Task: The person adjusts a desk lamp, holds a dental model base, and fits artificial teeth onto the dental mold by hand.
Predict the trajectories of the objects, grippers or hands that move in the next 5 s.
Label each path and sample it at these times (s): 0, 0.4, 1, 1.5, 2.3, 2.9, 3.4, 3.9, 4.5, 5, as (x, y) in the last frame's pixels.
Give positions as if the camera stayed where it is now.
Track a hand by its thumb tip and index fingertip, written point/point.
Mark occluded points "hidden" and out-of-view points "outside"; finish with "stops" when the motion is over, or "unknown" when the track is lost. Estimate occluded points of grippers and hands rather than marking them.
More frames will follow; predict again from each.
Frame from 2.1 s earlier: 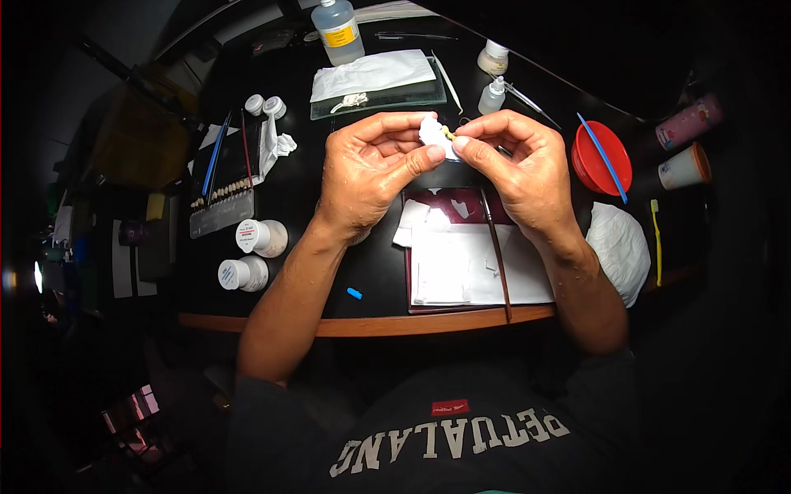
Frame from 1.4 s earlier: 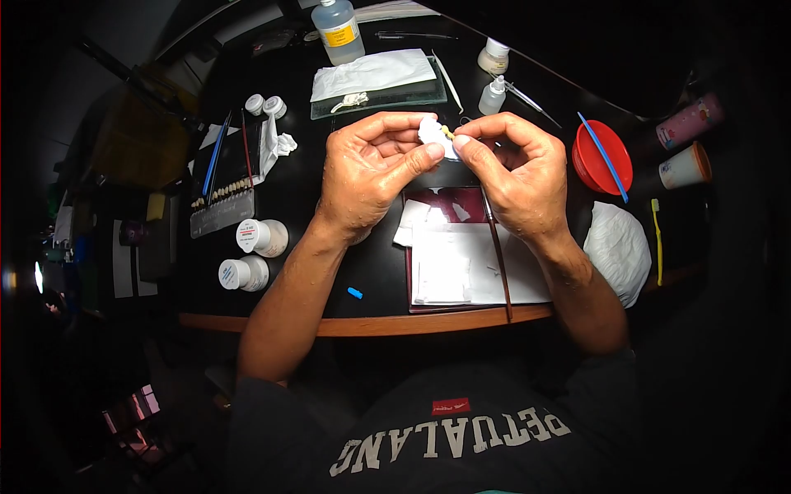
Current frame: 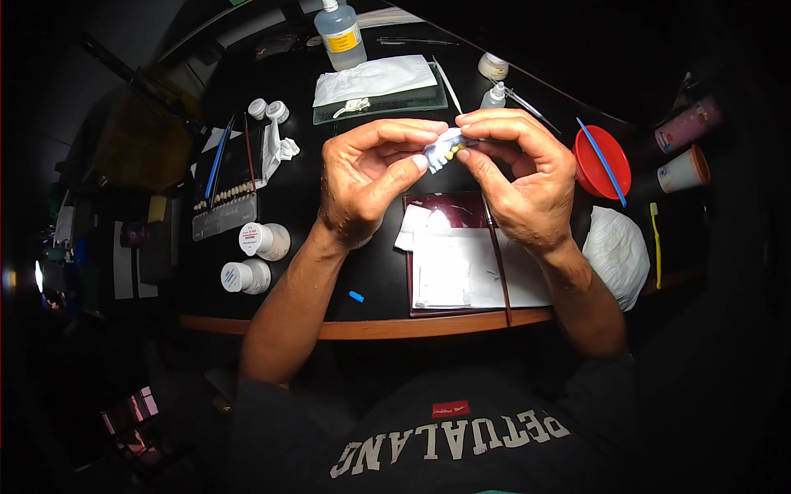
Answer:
pale blue dental model: (444, 147) (446, 142) (443, 138) (437, 146) (423, 122) (384, 99) (380, 98) (376, 96) (364, 93) (367, 93)
yellowish artificial teeth: (451, 152) (453, 147) (451, 145) hidden hidden (388, 99) (383, 97) (379, 93) (369, 91) (371, 91)
red bowl: (602, 162) (602, 162) (602, 162) (602, 162) (602, 162) (602, 162) (599, 164) (619, 149) stops
blue stick tool: (602, 161) (602, 161) (602, 161) (602, 161) (602, 161) (602, 161) (599, 149) (622, 146) (620, 152) (622, 156)
left hand: (424, 164)/(434, 140) (433, 161)/(435, 126) (438, 164)/(435, 127) (438, 178)/(422, 141) (430, 151)/(410, 122) (381, 119)/(369, 96) (377, 117)/(363, 95) (371, 116)/(359, 93) (365, 112)/(349, 90) (364, 112)/(350, 89)
right hand: (467, 153)/(466, 130) (471, 144)/(474, 121) (464, 149)/(463, 142) (462, 150)/(462, 142) (475, 138)/(474, 132) (598, 151)/(615, 99) (591, 181)/(610, 112) (610, 159)/(625, 101) (605, 166)/(624, 100) (550, 312)/(494, 218)

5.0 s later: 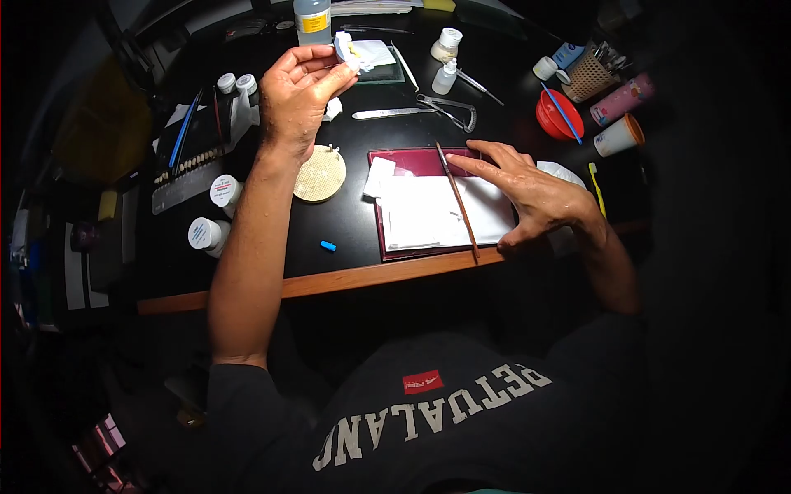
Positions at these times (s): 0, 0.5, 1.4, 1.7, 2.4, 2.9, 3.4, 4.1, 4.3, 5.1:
pale blue dental model: (350, 53) (348, 52) (344, 53) (349, 55) (356, 61) (396, 94) (402, 105) (404, 102) (403, 103) (405, 90)
yellowish artificial teeth: (353, 52) (352, 51) (347, 51) (355, 53) (358, 57) (403, 90) (405, 102) hidden hidden hidden
maroon glass tray with white paper: (444, 203) (451, 179) (468, 138) stops
brown-handled brush: (459, 201) (467, 178) (479, 138) (486, 149) (486, 149) hidden hidden hidden hidden hidden
metal caliper gauge: (454, 112) (454, 112) (455, 83) stops
left hand: (347, 67)/(334, 51) (346, 68)/(333, 50) (345, 66)/(326, 38) (358, 71)/(338, 40) (366, 73)/(335, 52) (413, 114)/(398, 82) (413, 126)/(400, 96) (416, 124)/(408, 95) (414, 123)/(408, 94) (403, 105)/(389, 50)
right hand: (513, 246)/(455, 161) (517, 224)/(462, 139) (523, 159)/(479, 96) (423, 98)/(415, 89) (388, 88)/(384, 74) (425, 102)/(418, 86) (430, 108)/(424, 88) (429, 105)/(419, 90) (429, 104)/(419, 91) (430, 109)/(431, 93)

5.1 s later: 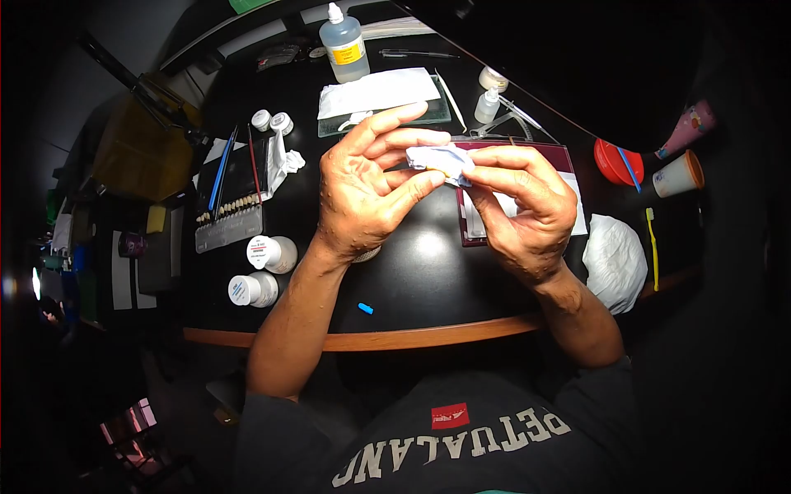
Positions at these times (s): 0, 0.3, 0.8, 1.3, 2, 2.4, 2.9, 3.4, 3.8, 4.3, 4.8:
left hand: (440, 179)/(422, 108) (436, 180)/(417, 107) (437, 182)/(419, 105) (436, 174)/(424, 154) (432, 170)/(429, 163) stops
right hand: (471, 183)/(470, 169) (472, 186)/(469, 176) (480, 191)/(479, 161) (470, 185)/(476, 167) (455, 195)/(461, 180) (458, 189)/(460, 176) (460, 188)/(461, 179) (457, 192)/(462, 177) (450, 205)/(455, 189) (449, 207)/(463, 195) (452, 203)/(464, 188)

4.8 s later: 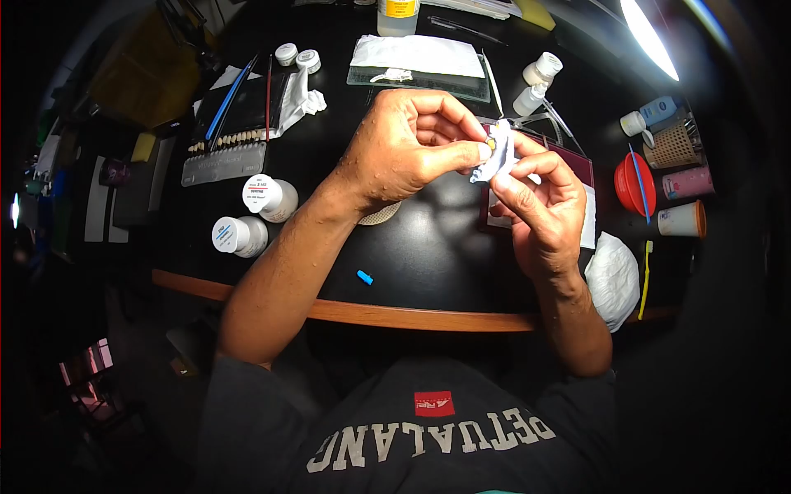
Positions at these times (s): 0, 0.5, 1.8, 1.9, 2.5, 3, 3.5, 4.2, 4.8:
pale blue dental model: (497, 152) (498, 151) (496, 156) (496, 156) (500, 156) (503, 156) (514, 149) (504, 152) (508, 153)
yellowish artificial teeth: (491, 144) (493, 145) (491, 148) (491, 148) (493, 149) (495, 149) (523, 149) (509, 144) (515, 147)
left hand: (482, 156)/(480, 138) (482, 155)/(482, 138) (486, 161)/(482, 141) (485, 162)/(480, 143) (483, 158)/(483, 141) (483, 153)/(488, 118) (485, 154)/(491, 120) (493, 167)/(506, 141) (494, 177)/(512, 147)
right hand: (501, 185)/(515, 173) (500, 185)/(517, 173) (497, 188)/(509, 135) (496, 188)/(508, 135) (505, 183)/(510, 133) (521, 179)/(509, 135) (546, 155)/(506, 133) (549, 152)/(509, 146) (550, 154)/(513, 145)

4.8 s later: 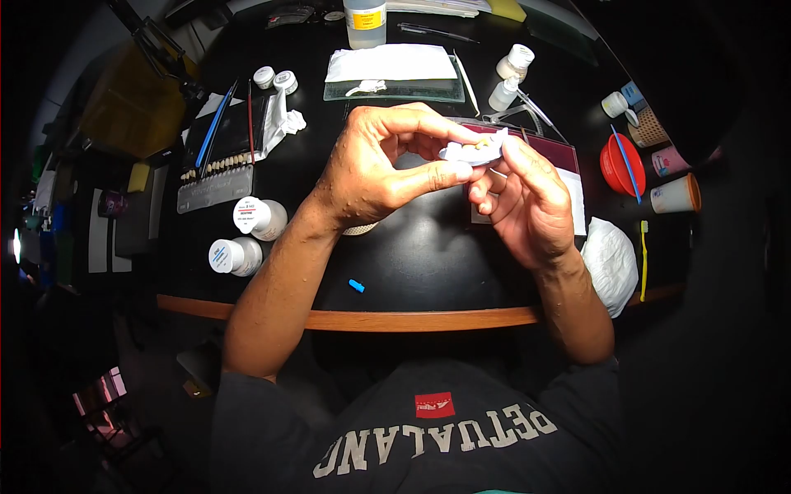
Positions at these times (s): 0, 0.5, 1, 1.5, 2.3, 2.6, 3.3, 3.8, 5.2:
pale blue dental model: (476, 151) (478, 151) (480, 152) (473, 170) (467, 168) (469, 165) (476, 155) (473, 173) (466, 189)
yellowish artificial teeth: (482, 143) (483, 143) (485, 146) (473, 163) (469, 161) (470, 155) (478, 149) (473, 166) (468, 174)
left hand: (463, 176)/(477, 144) (467, 177)/(470, 141) (465, 186)/(466, 152) (448, 176)/(454, 165) (442, 169)/(451, 161) (441, 167)/(452, 163) (461, 191)/(463, 160) (456, 179)/(459, 166) (455, 182)/(456, 168)
right hand: (520, 146)/(482, 142) (517, 143)/(482, 143) (516, 143)/(479, 142) (496, 158)/(468, 153) (495, 158)/(468, 154) (501, 153)/(469, 158) (507, 148)/(473, 146) (498, 154)/(470, 147) (485, 164)/(460, 156)

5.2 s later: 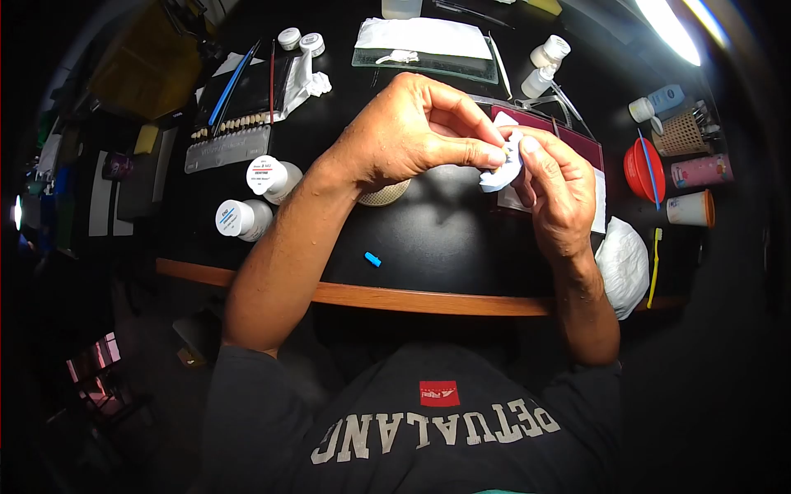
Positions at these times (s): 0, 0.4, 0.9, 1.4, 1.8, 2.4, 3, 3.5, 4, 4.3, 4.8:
pale blue dental model: (504, 168) (502, 167) (502, 164) (489, 161) (488, 158) (489, 156) (489, 151) outside outside outside hidden
yellowish artificial teeth: (508, 153) (504, 155) (505, 150) (490, 154) hidden hidden hidden (438, 60) hidden hidden hidden
left hand: (494, 159)/(496, 146) (495, 159)/(493, 142) (497, 162)/(490, 139) (488, 171)/(482, 148) (478, 163)/(475, 144) (479, 160)/(474, 141) (483, 127)/(482, 115) (441, 62)/(431, 56) (470, 109)/(468, 106) (459, 101)/(458, 90) (434, 60)/(436, 44)
right hand: (526, 145)/(501, 134) (524, 143)/(498, 134) (523, 144)/(498, 139) (509, 155)/(490, 139) (507, 153)/(491, 144) (510, 150)/(495, 143) (513, 150)/(499, 143) outside outside outside (603, 135)/(599, 122)

